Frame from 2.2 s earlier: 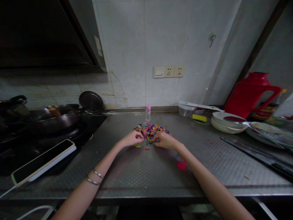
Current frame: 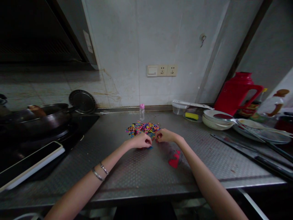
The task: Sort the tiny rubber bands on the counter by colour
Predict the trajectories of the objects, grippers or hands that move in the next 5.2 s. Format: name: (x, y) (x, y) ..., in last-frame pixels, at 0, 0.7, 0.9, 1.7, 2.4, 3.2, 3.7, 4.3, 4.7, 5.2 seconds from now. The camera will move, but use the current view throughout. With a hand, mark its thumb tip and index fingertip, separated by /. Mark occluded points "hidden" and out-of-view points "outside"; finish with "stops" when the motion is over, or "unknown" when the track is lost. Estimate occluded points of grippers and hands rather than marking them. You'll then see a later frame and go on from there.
red rubber band: hidden (140, 132) (140, 132) (139, 143) (139, 147) hidden hidden hidden hidden hidden
black rubber band: hidden hidden hidden hidden hidden (149, 140) (158, 146) (158, 146) (158, 146) hidden
black rubber band: hidden hidden hidden hidden hidden hidden (162, 136) (159, 135) (157, 144) hidden
left hand: (150, 146)/(151, 146) (139, 133)/(140, 134) (139, 133)/(140, 134) (139, 143)/(139, 142) (140, 143)/(140, 144) (147, 141)/(148, 142) (154, 142)/(154, 141) (141, 129)/(142, 131) (142, 131)/(142, 132) (142, 136)/(143, 138)
right hand: (160, 140)/(156, 141) (158, 141)/(155, 141) (159, 141)/(157, 142) (146, 138)/(144, 139) (157, 129)/(154, 129) (166, 136)/(163, 135) (165, 138)/(162, 137) (162, 136)/(160, 137) (160, 144)/(157, 143) (160, 135)/(157, 137)

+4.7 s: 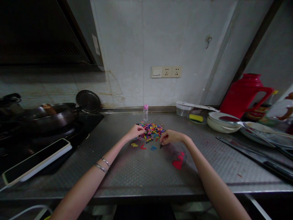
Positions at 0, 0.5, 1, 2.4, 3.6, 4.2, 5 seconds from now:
yellow rubber band: hidden hidden hidden hidden (157, 139) (135, 144) hidden
left hand: (146, 131)/(146, 133) (146, 136)/(146, 138) (147, 142)/(148, 143) (139, 129)/(139, 131) (135, 130)/(135, 133) (135, 134)/(135, 135) (138, 138)/(139, 139)
right hand: (163, 145)/(161, 144) (164, 136)/(161, 138) (162, 137)/(158, 139) (164, 139)/(161, 140) (159, 136)/(158, 137) (137, 143)/(136, 144) (153, 128)/(153, 130)

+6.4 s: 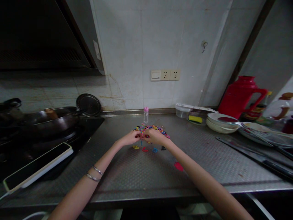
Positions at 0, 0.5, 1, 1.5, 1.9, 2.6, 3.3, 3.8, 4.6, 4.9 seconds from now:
bright pink rubber band: hidden (145, 138) (147, 140) (168, 144) (169, 146) stops
bright pink rubber band: hidden hidden hidden hidden hidden (167, 137) (169, 145) hidden hidden hidden
left hand: (142, 139)/(142, 140) (134, 132)/(134, 133) (131, 132)/(131, 134) (130, 133)/(131, 135) (130, 133)/(131, 135) (131, 133)/(131, 135) (134, 134)/(134, 134) (134, 137)/(135, 137) (134, 137)/(134, 137) (134, 134)/(133, 136)
right hand: (144, 139)/(144, 139) (142, 140)/(143, 140) (147, 141)/(147, 141) (170, 144)/(169, 144) (172, 141)/(171, 140) (169, 137)/(168, 138) (169, 144)/(169, 146) (168, 139)/(168, 141) stops

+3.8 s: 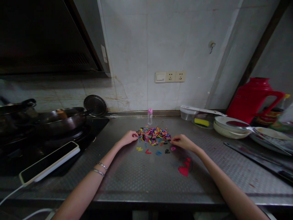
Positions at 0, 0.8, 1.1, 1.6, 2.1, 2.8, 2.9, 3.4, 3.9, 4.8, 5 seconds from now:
pale pink rubber band: hidden hidden hidden hidden (138, 131) (176, 151) stops
red rubber band: hidden hidden hidden hidden hidden hidden hidden (173, 140) (173, 140) (147, 150) (147, 151)
left hand: (138, 138)/(139, 138) (138, 138)/(137, 138) (138, 136)/(137, 137) (134, 132)/(134, 132) (139, 132)/(139, 132) (176, 151)/(174, 150) (175, 152)/(175, 150) (150, 135)/(150, 136) (142, 132)/(142, 133) (141, 134)/(142, 134) (143, 137)/(144, 137)
right hand: (172, 142)/(172, 144) (171, 143)/(170, 145) (171, 142)/(170, 144) (172, 142)/(171, 144) (173, 140)/(172, 142) (175, 142)/(172, 141) (174, 141)/(172, 141) (174, 141)/(173, 141) (174, 139)/(174, 140) (150, 151)/(150, 153) (150, 149)/(150, 150)

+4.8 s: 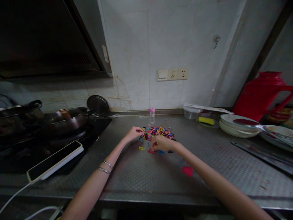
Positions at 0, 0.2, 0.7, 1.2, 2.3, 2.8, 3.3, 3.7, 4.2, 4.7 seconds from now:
red rubber band: hidden hidden hidden hidden (164, 142) (160, 142) (150, 150) hidden hidden hidden
left hand: (144, 133)/(145, 133) (145, 136)/(146, 137) (148, 143)/(150, 143) (148, 143)/(149, 145) (157, 141)/(158, 143) (145, 131)/(146, 132) (142, 135)/(142, 136) (140, 136)/(140, 138) (140, 138)/(141, 138) (146, 135)/(147, 135)
right hand: (152, 150)/(153, 152) (153, 148)/(152, 149) (164, 138)/(163, 139) (168, 142)/(166, 142) (168, 142)/(166, 143) (163, 143)/(161, 145) (155, 149)/(153, 151) (157, 144)/(154, 146) (163, 136)/(161, 137) (173, 142)/(170, 142)

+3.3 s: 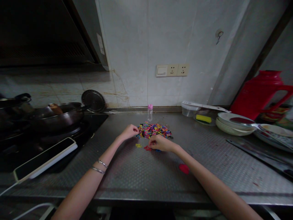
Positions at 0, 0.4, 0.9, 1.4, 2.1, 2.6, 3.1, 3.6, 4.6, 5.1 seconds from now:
blue rubber band: hidden hidden (137, 133) (141, 131) (159, 149) hidden hidden hidden hidden hidden
black rubber band: hidden hidden hidden (166, 140) (166, 139) (166, 139) (166, 146) hidden hidden hidden
yellow rubber band: hidden hidden hidden hidden hidden hidden (151, 139) (153, 141) (137, 144) hidden
left hand: (138, 132)/(139, 133) (137, 133)/(137, 135) (137, 135)/(137, 135) (142, 132)/(144, 132) (157, 150)/(160, 149) (153, 140)/(155, 140) (151, 140)/(152, 141) (152, 142)/(152, 143) (136, 144)/(136, 145) (137, 140)/(137, 141)
right hand: (151, 147)/(150, 149) (153, 142)/(151, 143) (160, 133)/(158, 135) (170, 140)/(167, 139) (169, 141)/(167, 140) (171, 139)/(168, 142) (170, 144)/(167, 145) (170, 137)/(166, 139) (159, 142)/(158, 142) (159, 141)/(159, 143)

